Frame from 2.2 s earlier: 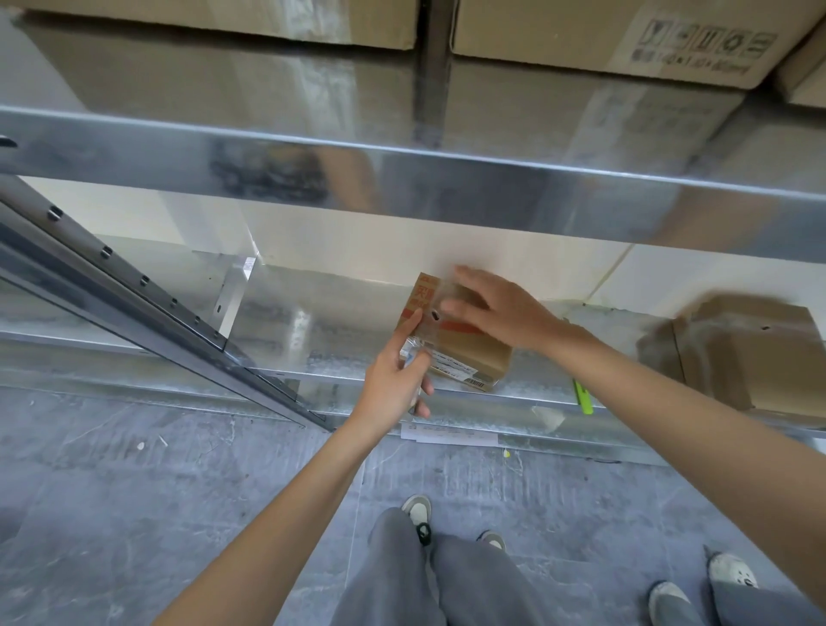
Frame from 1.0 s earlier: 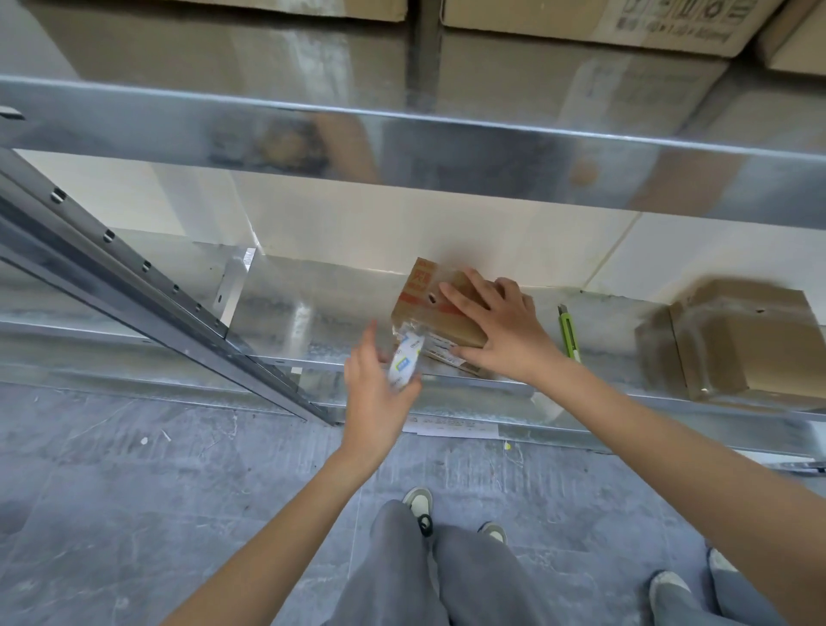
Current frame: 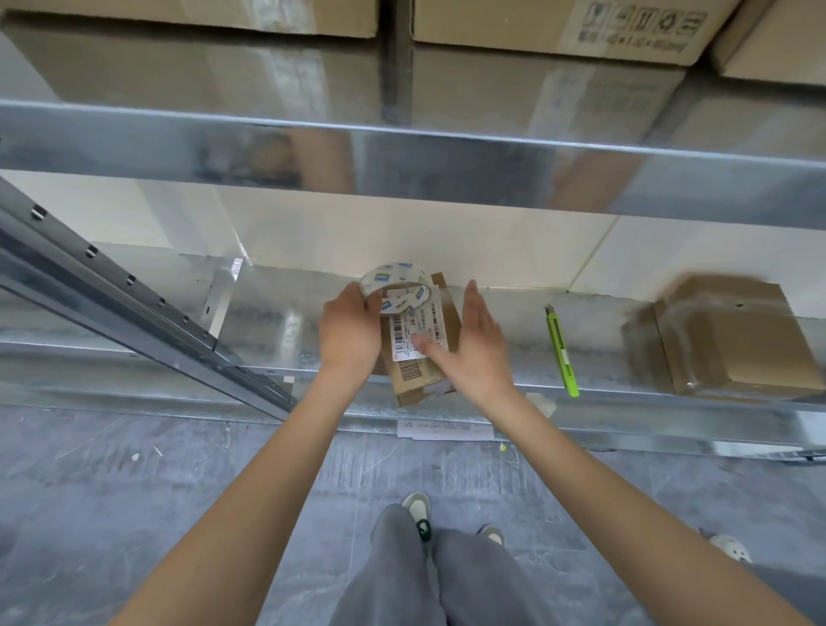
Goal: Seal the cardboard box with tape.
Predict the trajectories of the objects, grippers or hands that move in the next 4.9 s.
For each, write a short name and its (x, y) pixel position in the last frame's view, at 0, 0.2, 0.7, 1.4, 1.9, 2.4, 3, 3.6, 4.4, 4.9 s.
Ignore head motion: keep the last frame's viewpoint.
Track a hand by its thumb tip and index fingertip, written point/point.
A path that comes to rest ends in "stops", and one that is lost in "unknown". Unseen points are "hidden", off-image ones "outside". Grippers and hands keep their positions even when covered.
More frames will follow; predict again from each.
small cardboard box with red print and white label: (419, 341) (414, 342) (418, 337) (414, 335) (437, 333) (421, 323) (439, 349) (440, 342) (450, 333) (450, 335)
roll of clear tape: (396, 289) (394, 288) (353, 310) (342, 326) (360, 310) (370, 284) (429, 285) (375, 303) (367, 320) (382, 299)
left hand: (371, 286)/(369, 300) (369, 292)/(366, 300) (317, 312)/(323, 310) (308, 335)/(306, 324) (348, 328)/(332, 338) (360, 297)/(353, 288) (397, 288)/(395, 295) (349, 305)/(355, 301) (385, 323)/(394, 326) (384, 315)/(397, 315)
right hand: (411, 335)/(471, 284) (376, 358)/(448, 279) (380, 356)/(445, 281) (381, 349)/(413, 289) (384, 357)/(401, 291) (415, 329)/(437, 273) (406, 351)/(462, 291) (402, 337)/(462, 279) (409, 336)/(415, 286) (414, 328)/(430, 283)

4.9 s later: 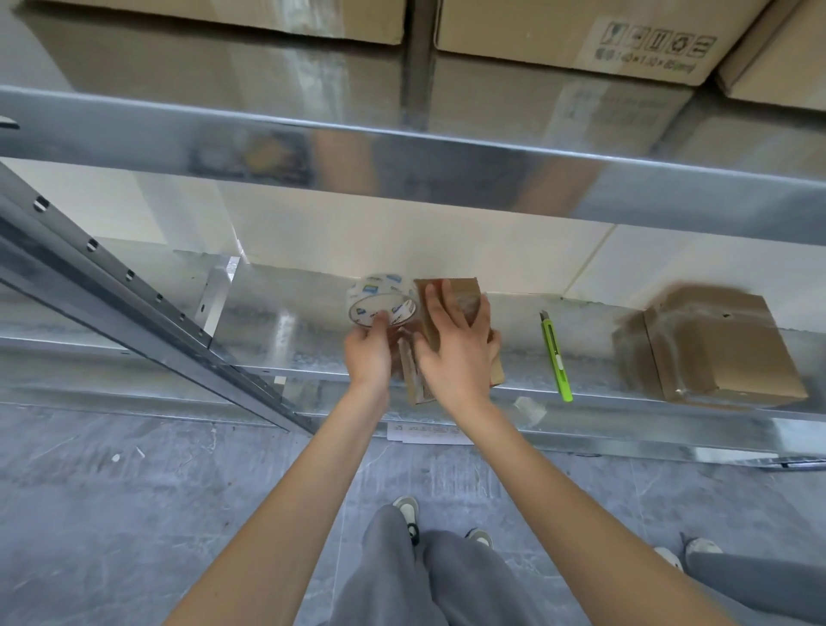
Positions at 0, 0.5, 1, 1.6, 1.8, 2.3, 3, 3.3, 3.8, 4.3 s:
small cardboard box with red print and white label: (449, 338) (446, 348) (438, 352) (438, 348) (437, 347) (449, 344) (437, 345) (448, 351) (458, 358) (463, 361)
roll of clear tape: (382, 301) (432, 289) (431, 292) (366, 314) (371, 318) (373, 320) (405, 290) (431, 293) (472, 300) (438, 303)
left hand: (384, 317)/(396, 317) (399, 289)/(394, 291) (400, 288)/(410, 279) (333, 317)/(344, 301) (338, 327)/(353, 307) (348, 321)/(353, 295) (389, 295)/(388, 297) (404, 296)/(401, 288) (522, 261)/(488, 267) (481, 294)/(450, 311)
right hand: (414, 330)/(430, 286) (464, 332)/(478, 294) (436, 327)/(473, 290) (435, 327)/(473, 290) (439, 325)/(467, 290) (400, 354)/(407, 297) (440, 340)/(464, 299) (466, 342)/(485, 291) (475, 343)/(481, 307) (475, 343)/(487, 296)

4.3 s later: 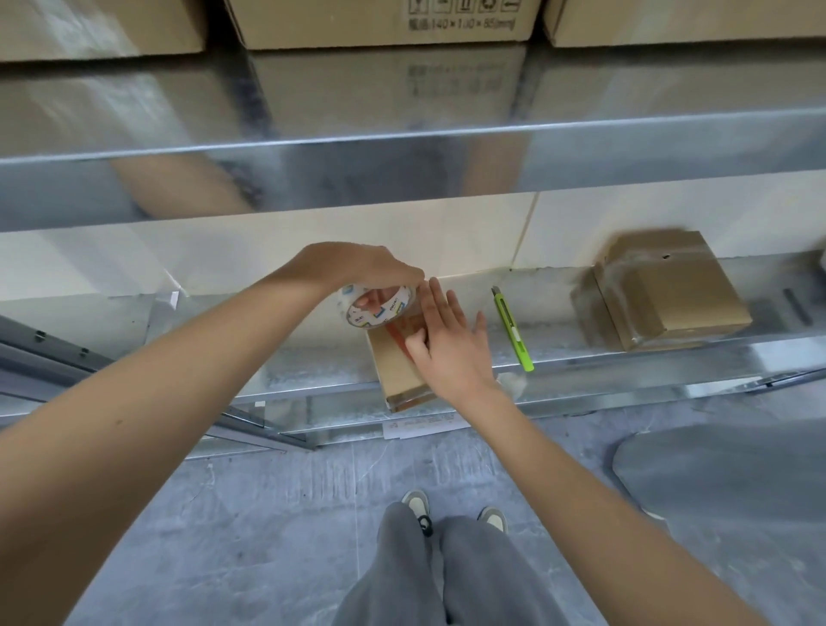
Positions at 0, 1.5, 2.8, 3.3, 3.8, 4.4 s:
small cardboard box with red print and white label: (408, 354) (413, 346) (411, 346) (410, 345) (402, 336) (392, 342)
roll of clear tape: (376, 301) (373, 301) (369, 298) (355, 299) (299, 360) (322, 349)
green utility knife: (512, 329) (446, 299) (493, 335) stops
left hand: (415, 284)/(388, 307) (413, 282)/(404, 307) (407, 280)/(400, 300) (388, 269)/(390, 294) (305, 325)/(320, 320) (353, 345)/(348, 311)
right hand: (421, 333)/(426, 284) (458, 297)/(438, 292) (399, 324)/(424, 278) (373, 356)/(420, 280) (370, 348)/(402, 287) (350, 316)/(342, 313)

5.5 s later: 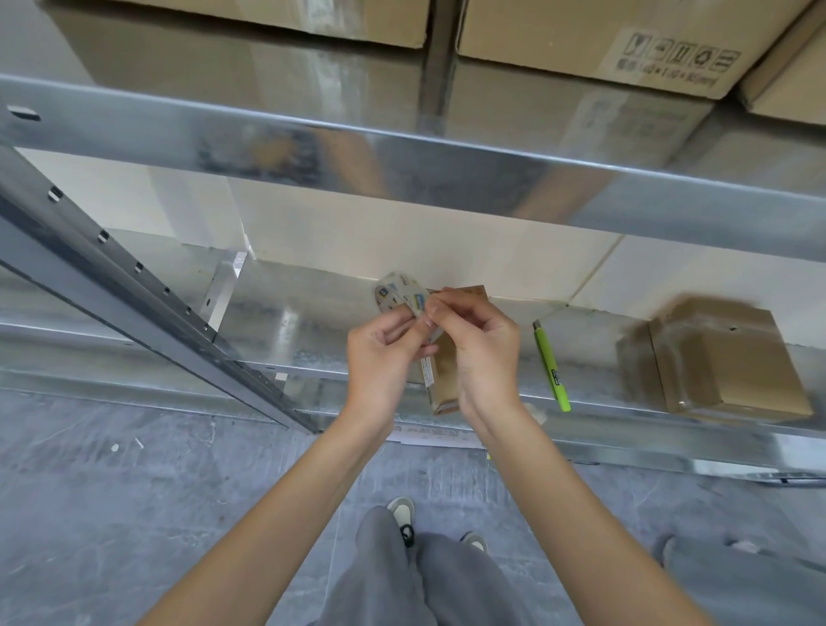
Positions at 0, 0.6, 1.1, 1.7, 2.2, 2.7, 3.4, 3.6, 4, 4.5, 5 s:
small cardboard box with red print and white label: (457, 352) (457, 352) (471, 341) (478, 338) (482, 338) (466, 347) (469, 347) (466, 345) (471, 347) (478, 343) (485, 343)
roll of clear tape: (404, 303) (355, 295) (299, 294) stops
left hand: (432, 316)/(439, 318) (370, 317)/(373, 320) (320, 328)/(311, 296) (432, 311)/(437, 303) (443, 296)/(452, 303) (419, 299)/(444, 315) (420, 298)/(436, 314) (423, 297)/(437, 314) (430, 304)/(447, 311) (426, 304)/(437, 295) (434, 301)/(451, 298)
right hand: (429, 310)/(431, 305) (430, 307)/(436, 310) (477, 376)/(473, 292) (427, 388)/(447, 302) (498, 364)/(525, 313) (499, 318)/(516, 310) (433, 400)/(434, 349) (457, 385)/(463, 328) (488, 314)/(491, 322) (418, 373)/(443, 320) (499, 359)/(525, 321)

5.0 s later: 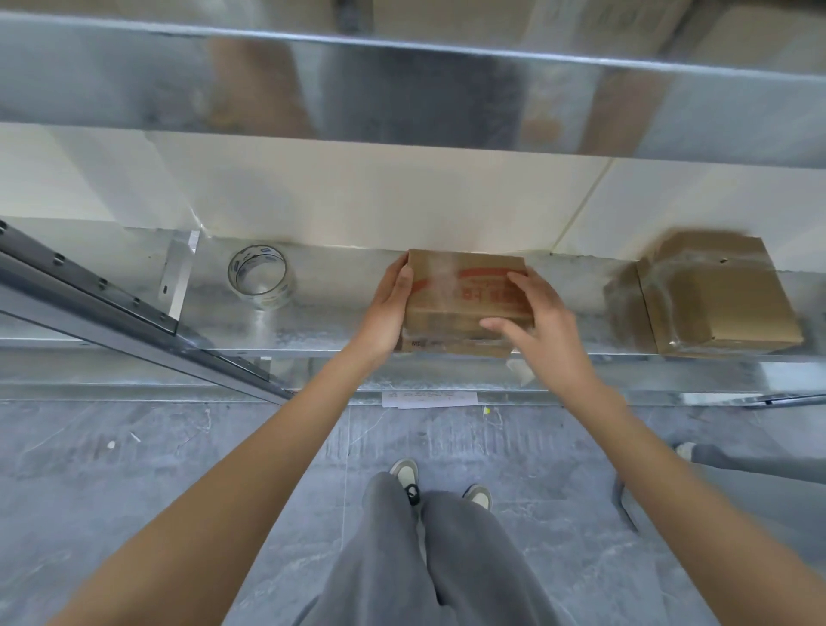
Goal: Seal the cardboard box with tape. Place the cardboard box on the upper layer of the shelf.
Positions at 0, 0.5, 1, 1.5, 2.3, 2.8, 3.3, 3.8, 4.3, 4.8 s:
small cardboard box with red print and white label: (465, 303) (443, 314) (452, 311) (448, 337) (679, 549) hidden hidden hidden hidden hidden
left hand: (406, 264)/(425, 258) (395, 261)/(417, 275) (391, 265)/(403, 269) (388, 299)/(400, 323) (544, 481)/(598, 462) unknown
right hand: (480, 319)/(506, 275) (441, 270)/(446, 235) (408, 380)/(422, 317) (514, 304)/(505, 307) (810, 479)/(720, 408) unknown

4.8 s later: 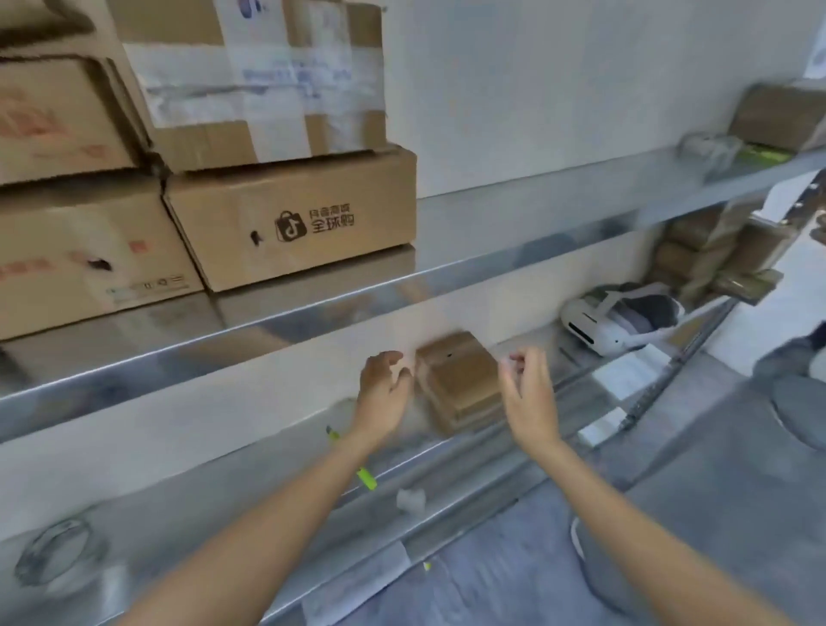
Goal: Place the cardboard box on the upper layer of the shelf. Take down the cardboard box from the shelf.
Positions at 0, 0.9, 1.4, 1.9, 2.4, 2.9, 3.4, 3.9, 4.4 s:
roll of clear tape: (59, 555) (59, 555) (59, 555) (59, 555) (67, 552) (77, 550) (57, 550) (180, 491) (170, 486)
plain brown cardboard box: (458, 379) (458, 383) (290, 431) (223, 489) (225, 485) (185, 498) stops
left hand: (401, 372)/(401, 359) (407, 361)/(414, 371) (217, 424)/(244, 438) (165, 499)/(179, 522) (102, 568)/(64, 537) (90, 557)/(82, 551) (39, 565)/(49, 557) (152, 494)/(160, 493) (151, 498)/(165, 479)
right hand: (504, 358)/(508, 365) (496, 380)/(500, 381) (323, 392)/(327, 400) (252, 452)/(275, 449) (256, 441)/(304, 428) (191, 455)/(204, 430) (192, 476)/(199, 457) (130, 482)/(145, 462) (161, 464)/(151, 463)

